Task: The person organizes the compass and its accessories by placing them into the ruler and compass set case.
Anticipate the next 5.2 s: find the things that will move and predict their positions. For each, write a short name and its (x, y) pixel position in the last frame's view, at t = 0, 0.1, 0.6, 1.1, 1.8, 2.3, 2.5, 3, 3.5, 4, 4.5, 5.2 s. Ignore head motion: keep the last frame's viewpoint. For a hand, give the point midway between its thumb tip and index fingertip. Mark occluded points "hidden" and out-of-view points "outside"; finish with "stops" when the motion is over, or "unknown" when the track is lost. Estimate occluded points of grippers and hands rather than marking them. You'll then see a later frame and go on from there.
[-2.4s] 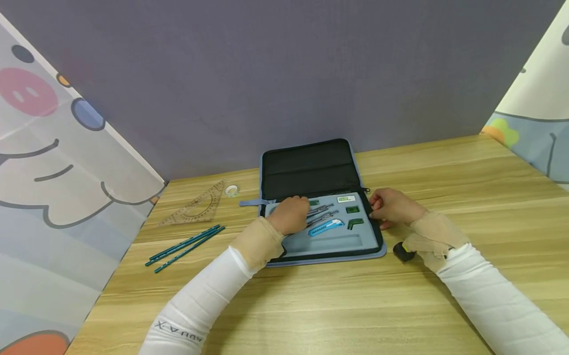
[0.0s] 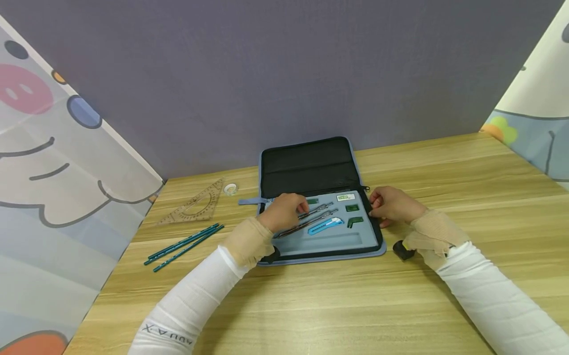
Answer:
teal pencil: (189, 248) (189, 248) (189, 248) (189, 248) (189, 248) (192, 246) (192, 244) (202, 244) (227, 242) (253, 240) (281, 243) (308, 245)
left hand: (300, 218) (300, 217) (297, 214) (265, 211) (196, 240) (174, 260) (175, 260) (182, 259) (206, 255) (231, 251) (257, 253) (286, 253)

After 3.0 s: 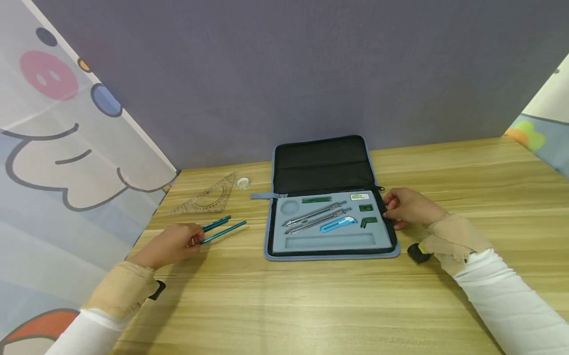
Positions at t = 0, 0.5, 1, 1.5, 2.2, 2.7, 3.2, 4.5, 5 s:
teal pencil: (215, 236) (240, 235) (266, 235) (294, 239) (320, 243) (333, 243) stops
left hand: (195, 249) (218, 246) (243, 245) (269, 248) (297, 250) (308, 249) (319, 248) (320, 248) (315, 245)

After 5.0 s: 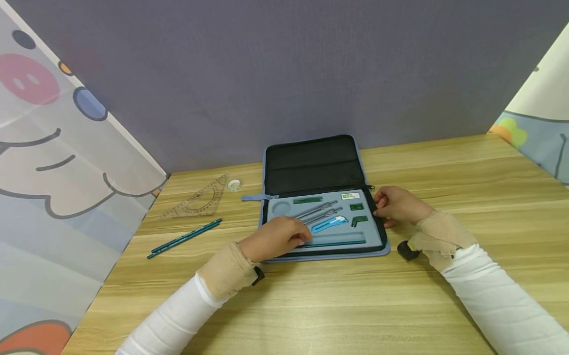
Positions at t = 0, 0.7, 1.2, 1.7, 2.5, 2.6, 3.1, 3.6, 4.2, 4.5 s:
teal pencil: (184, 239) (184, 239) (184, 239) (187, 237) (190, 235) (190, 235) (193, 236) (199, 235) (226, 231) (241, 229)
left hand: (307, 246) (274, 238) (238, 238) (202, 236) (174, 245) (174, 245) (178, 246) (183, 244) (214, 238) (227, 236)

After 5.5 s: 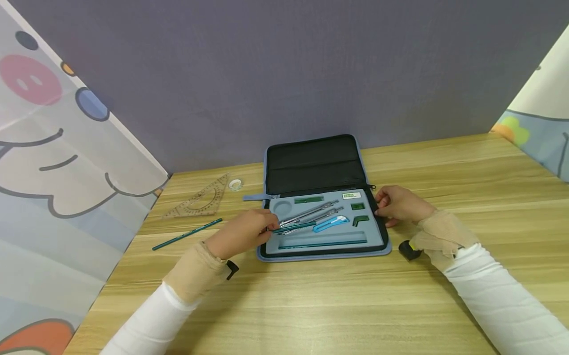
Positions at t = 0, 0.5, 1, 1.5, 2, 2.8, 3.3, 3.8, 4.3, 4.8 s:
teal pencil: (288, 229) (309, 234) (324, 238) (330, 238) (330, 239) (330, 240) (327, 240) (322, 240) stops
left hand: (273, 235) (294, 241) (313, 243) (323, 244) (324, 245) (324, 245) (322, 244) (287, 236) (230, 233) (196, 241)

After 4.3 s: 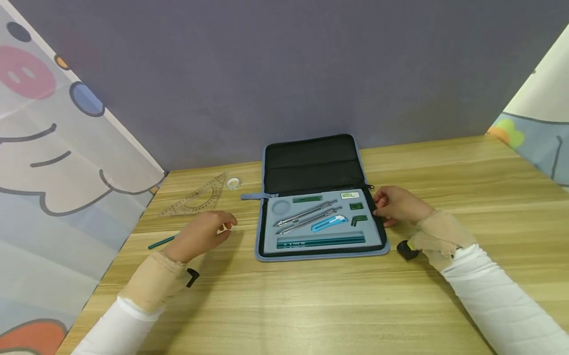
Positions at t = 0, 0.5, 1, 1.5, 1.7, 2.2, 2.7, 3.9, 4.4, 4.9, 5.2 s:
teal pencil: (164, 242) (164, 242) (195, 225) (196, 228) (197, 229) (222, 224) (258, 231) (311, 235) (325, 236) (329, 234) (329, 234)
left hand: (229, 233) (194, 240) (183, 238) (179, 239) (179, 237) (202, 232) (239, 237) (299, 240) (310, 242) (316, 242) (318, 242)

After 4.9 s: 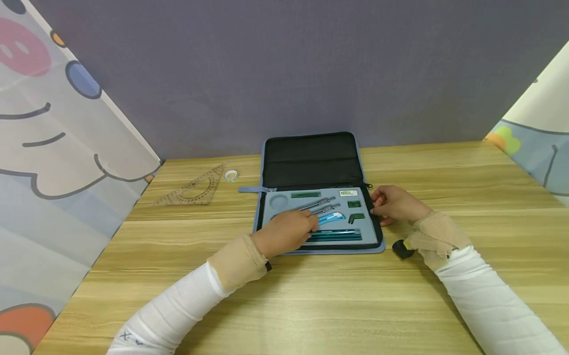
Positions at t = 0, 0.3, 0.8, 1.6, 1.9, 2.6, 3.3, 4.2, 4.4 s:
left hand: (313, 238) (316, 238) (318, 238) (318, 236) (318, 235) (283, 218) (243, 192) (229, 175) (230, 172)

